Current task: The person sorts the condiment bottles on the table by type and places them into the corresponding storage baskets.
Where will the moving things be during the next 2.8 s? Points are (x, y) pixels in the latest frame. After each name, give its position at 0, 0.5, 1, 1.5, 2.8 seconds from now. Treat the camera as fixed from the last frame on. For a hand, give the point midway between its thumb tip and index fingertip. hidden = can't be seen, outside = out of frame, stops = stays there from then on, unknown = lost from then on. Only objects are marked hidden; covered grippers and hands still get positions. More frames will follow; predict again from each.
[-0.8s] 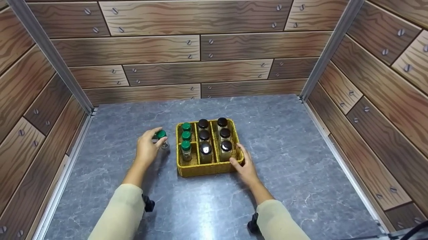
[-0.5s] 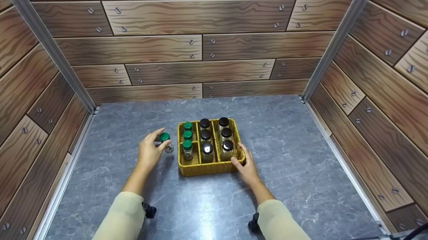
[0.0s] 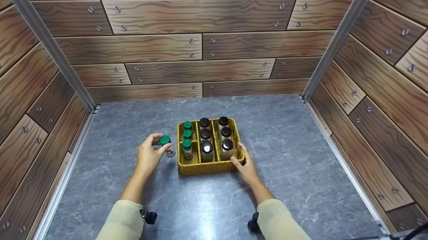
small green-capped glass bottle: (168, 146) (174, 148) (184, 152) (187, 156) (189, 158)
left hand: (175, 143) (182, 145) (193, 148) (197, 154) (199, 157)

